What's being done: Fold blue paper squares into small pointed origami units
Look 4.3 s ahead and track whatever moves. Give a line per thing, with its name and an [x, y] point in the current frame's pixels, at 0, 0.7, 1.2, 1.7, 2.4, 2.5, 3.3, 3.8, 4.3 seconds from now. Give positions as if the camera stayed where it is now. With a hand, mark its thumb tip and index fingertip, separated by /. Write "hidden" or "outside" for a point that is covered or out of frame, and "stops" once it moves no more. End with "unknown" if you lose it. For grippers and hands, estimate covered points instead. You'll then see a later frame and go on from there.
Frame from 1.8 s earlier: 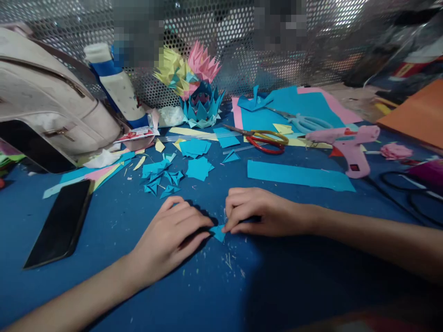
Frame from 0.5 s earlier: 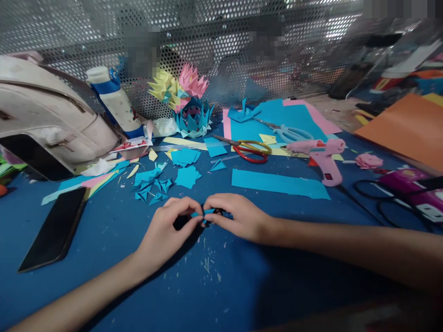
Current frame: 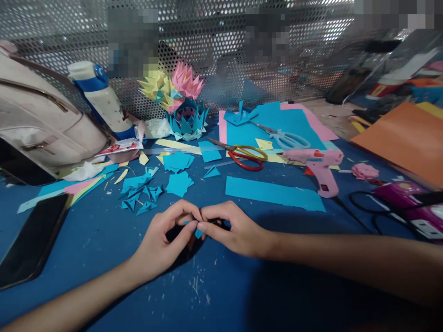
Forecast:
small folded blue origami unit: [198, 231] [200, 241] [196, 248] [192, 236] [152, 211] [149, 218] [138, 218] [129, 220] [115, 213]
left hand: [197, 221]/[200, 224] [200, 229]/[199, 230] [196, 237]/[177, 260] [189, 224]/[176, 244] [150, 201]/[140, 213] [148, 205]/[138, 216] [133, 204]/[130, 210] [124, 207]/[118, 213] [112, 199]/[105, 205]
right hand: [196, 225]/[208, 237] [199, 237]/[199, 254] [195, 245]/[221, 246] [194, 230]/[213, 248] [192, 228]/[207, 249] [192, 229]/[207, 250] [191, 231]/[204, 251] stops

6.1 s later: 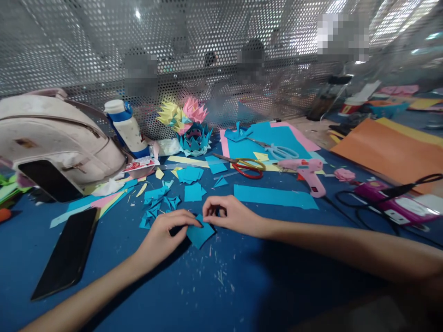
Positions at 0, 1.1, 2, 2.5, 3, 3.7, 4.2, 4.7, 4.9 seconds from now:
small blue paper square: [200, 232] [192, 216] [192, 217] [192, 217] stops
left hand: [191, 222]/[203, 229] [178, 223]/[186, 217] [181, 231]/[191, 227] [183, 231]/[190, 229] [180, 230]/[189, 229] [178, 235]/[191, 231] [184, 238]/[193, 231] stops
right hand: [202, 221]/[206, 219] [199, 215]/[197, 212] [200, 216]/[194, 216] stops

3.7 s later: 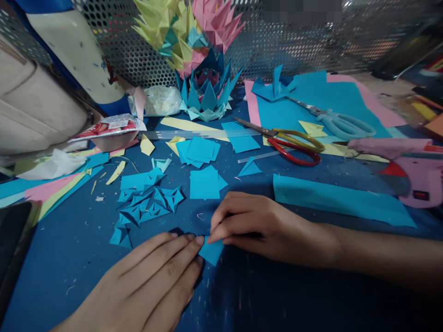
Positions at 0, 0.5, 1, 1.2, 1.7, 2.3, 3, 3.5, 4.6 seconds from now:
left hand: [180, 281]/[203, 266] [192, 285]/[207, 262] [192, 288]/[206, 264] [192, 288]/[207, 266] [189, 289]/[206, 266] [190, 294]/[208, 266] [193, 298]/[212, 270] [204, 315]/[215, 270] outside/[217, 274]
right hand: [223, 238]/[208, 244] [223, 238]/[209, 243] [223, 238]/[210, 245] [223, 236]/[210, 244] [223, 237]/[211, 246] [224, 233]/[211, 247] [226, 233]/[211, 247] [217, 264]/[199, 244] [245, 242]/[224, 234]

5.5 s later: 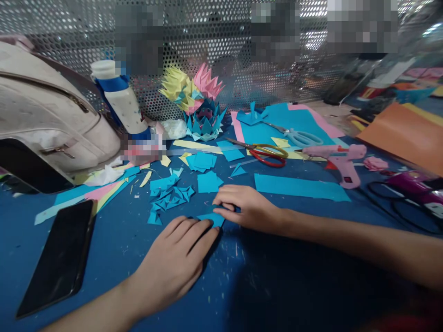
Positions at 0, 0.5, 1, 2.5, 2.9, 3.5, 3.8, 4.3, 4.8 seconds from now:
left hand: [201, 248]/[221, 230] [197, 238]/[216, 234] [193, 229]/[210, 226] [202, 242]/[214, 237] [205, 242]/[216, 236] [205, 247]/[217, 238] [205, 247]/[217, 238] [205, 247]/[218, 238] [208, 258]/[221, 245]
right hand: [214, 210]/[218, 211] [220, 219]/[235, 224] [222, 218]/[216, 212] [229, 225]/[220, 229] [231, 226]/[219, 229] [232, 227]/[220, 230] [231, 227]/[220, 232] [232, 226]/[220, 231] [227, 233]/[220, 228]

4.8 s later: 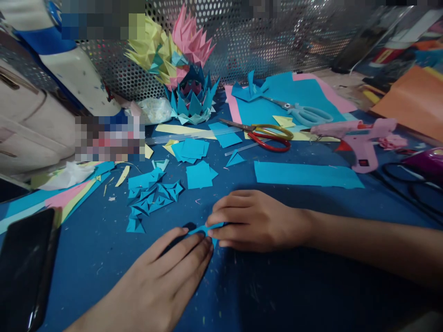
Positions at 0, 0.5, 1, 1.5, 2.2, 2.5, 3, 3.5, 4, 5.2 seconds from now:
small blue paper square: [209, 231] [210, 233] [207, 233] [208, 238] [208, 227] [211, 239] [209, 249] [214, 244] stops
left hand: [199, 276]/[215, 255] [209, 293]/[217, 261] [211, 296]/[218, 261] [199, 295]/[216, 271] [183, 272]/[210, 253] [184, 271]/[209, 257] [189, 267]/[199, 264] [199, 281]/[212, 259] [200, 283]/[211, 261] [201, 285]/[213, 261]
right hand: [222, 242]/[213, 235] [210, 259]/[191, 233] [223, 235]/[215, 227] [215, 248]/[210, 222] [212, 224]/[221, 222] [215, 229]/[221, 228] [230, 246]/[215, 244] [232, 246]/[217, 242] [231, 246]/[220, 245] [235, 255]/[219, 245]

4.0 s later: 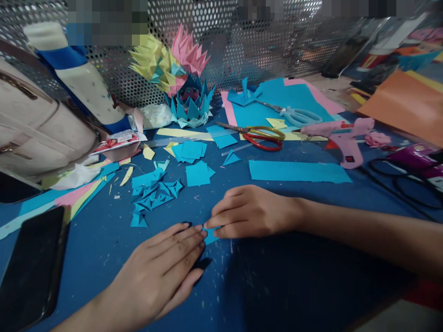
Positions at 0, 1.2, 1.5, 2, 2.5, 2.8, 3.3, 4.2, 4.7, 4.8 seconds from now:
small blue paper square: [211, 235] [211, 234] [207, 232] [206, 235] [215, 234] [209, 234] [203, 238] [212, 244] stops
left hand: [199, 266]/[209, 248] [200, 268]/[211, 249] [214, 281]/[215, 252] [212, 288]/[214, 258] [202, 265]/[213, 245] [203, 237]/[203, 224] [195, 225]/[193, 232] [190, 260]/[202, 252] [189, 263]/[204, 257] [188, 263]/[203, 256]
right hand: [226, 234]/[217, 234] [230, 241]/[216, 235] [223, 241]/[209, 232] [214, 244]/[202, 232] [220, 233]/[214, 224] [205, 235]/[209, 224] [209, 233]/[228, 234] [226, 256]/[211, 243] stops

